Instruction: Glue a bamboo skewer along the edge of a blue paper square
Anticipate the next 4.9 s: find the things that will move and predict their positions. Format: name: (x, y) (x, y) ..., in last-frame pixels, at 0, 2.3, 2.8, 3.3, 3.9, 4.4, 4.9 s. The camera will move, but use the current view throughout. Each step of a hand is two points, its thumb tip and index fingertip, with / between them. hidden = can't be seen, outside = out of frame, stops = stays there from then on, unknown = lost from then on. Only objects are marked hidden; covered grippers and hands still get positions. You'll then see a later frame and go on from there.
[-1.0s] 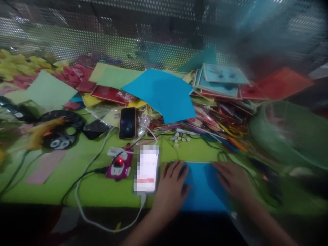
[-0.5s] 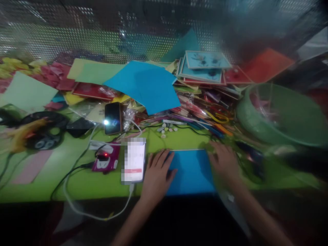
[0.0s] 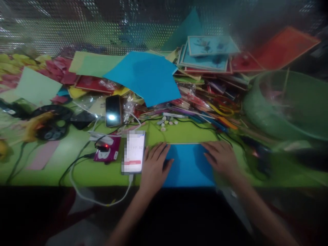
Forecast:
blue paper square with bamboo skewer along its edge: (188, 165) (191, 158) (192, 161) (192, 161) (196, 159) (188, 161) (191, 164)
left hand: (170, 158)/(170, 145) (186, 180)/(191, 167) (184, 182)/(191, 170) (184, 186)/(189, 169) (187, 186)/(189, 170) (180, 177)/(182, 163) (179, 167)/(177, 153)
right hand: (205, 152)/(202, 143) (225, 160)/(216, 159) unknown

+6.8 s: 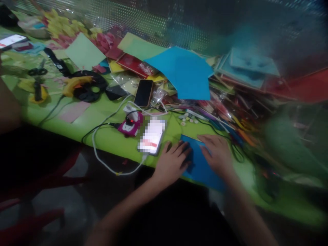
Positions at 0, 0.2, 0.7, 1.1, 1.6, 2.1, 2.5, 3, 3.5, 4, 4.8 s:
left hand: (190, 161)/(191, 149) (190, 160)/(191, 150) (189, 164)/(191, 155) (190, 157)/(191, 146) (189, 150)/(189, 141) (188, 149)/(188, 139) (188, 148)/(188, 137) (187, 147)/(186, 137) (186, 146)/(184, 135) (189, 145)/(188, 134) (188, 142)/(188, 133)
right hand: (200, 146)/(196, 137) (208, 165)/(206, 154) (218, 176)/(212, 167) (230, 162)/(226, 151) (219, 143)/(217, 136) (225, 147)/(222, 138) (223, 163)/(220, 157) (216, 147)/(213, 139) (217, 148)/(214, 143) (206, 145)/(201, 139) (204, 145)/(200, 139)

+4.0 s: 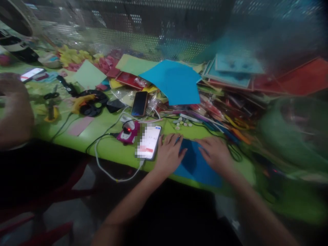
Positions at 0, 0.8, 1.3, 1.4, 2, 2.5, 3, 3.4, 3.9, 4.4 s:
right hand: (200, 147)/(195, 141) (198, 147)/(195, 141) (201, 146)/(198, 142) (201, 146)/(198, 142) (200, 147)/(197, 143) (204, 145)/(201, 143) stops

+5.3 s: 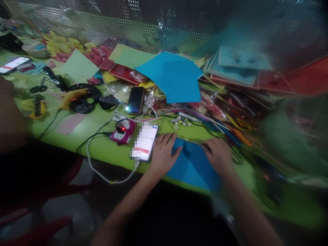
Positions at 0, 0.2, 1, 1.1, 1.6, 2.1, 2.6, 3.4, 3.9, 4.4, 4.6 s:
blue paper square with bamboo skewer along its edge: (193, 164) (193, 165) (193, 164) (193, 164) (194, 160) (194, 161) (196, 162) (198, 162) (203, 166) stops
left hand: (180, 145)/(176, 133) (180, 145)/(177, 134) (181, 137)/(181, 134) (182, 137)/(181, 136) (175, 135)/(172, 132) (175, 136)/(173, 133) (177, 137)/(174, 133) (179, 139)/(176, 140) (184, 145)/(184, 143) (184, 146)/(184, 145) (184, 147)/(184, 146)
right hand: (202, 145)/(202, 145) (201, 145)/(202, 146) (204, 144)/(205, 144) (207, 144)/(208, 142) (225, 140)/(222, 138) (219, 142)/(219, 144) (220, 142)/(221, 144) stops

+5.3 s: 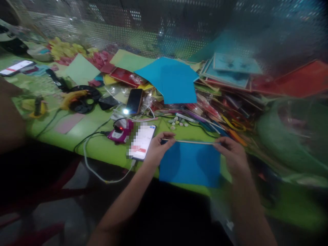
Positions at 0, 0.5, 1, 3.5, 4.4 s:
right hand: (212, 145)/(214, 145) (211, 145)/(212, 144) (210, 145)/(211, 145) (218, 143)/(221, 144) (215, 144)/(217, 145)

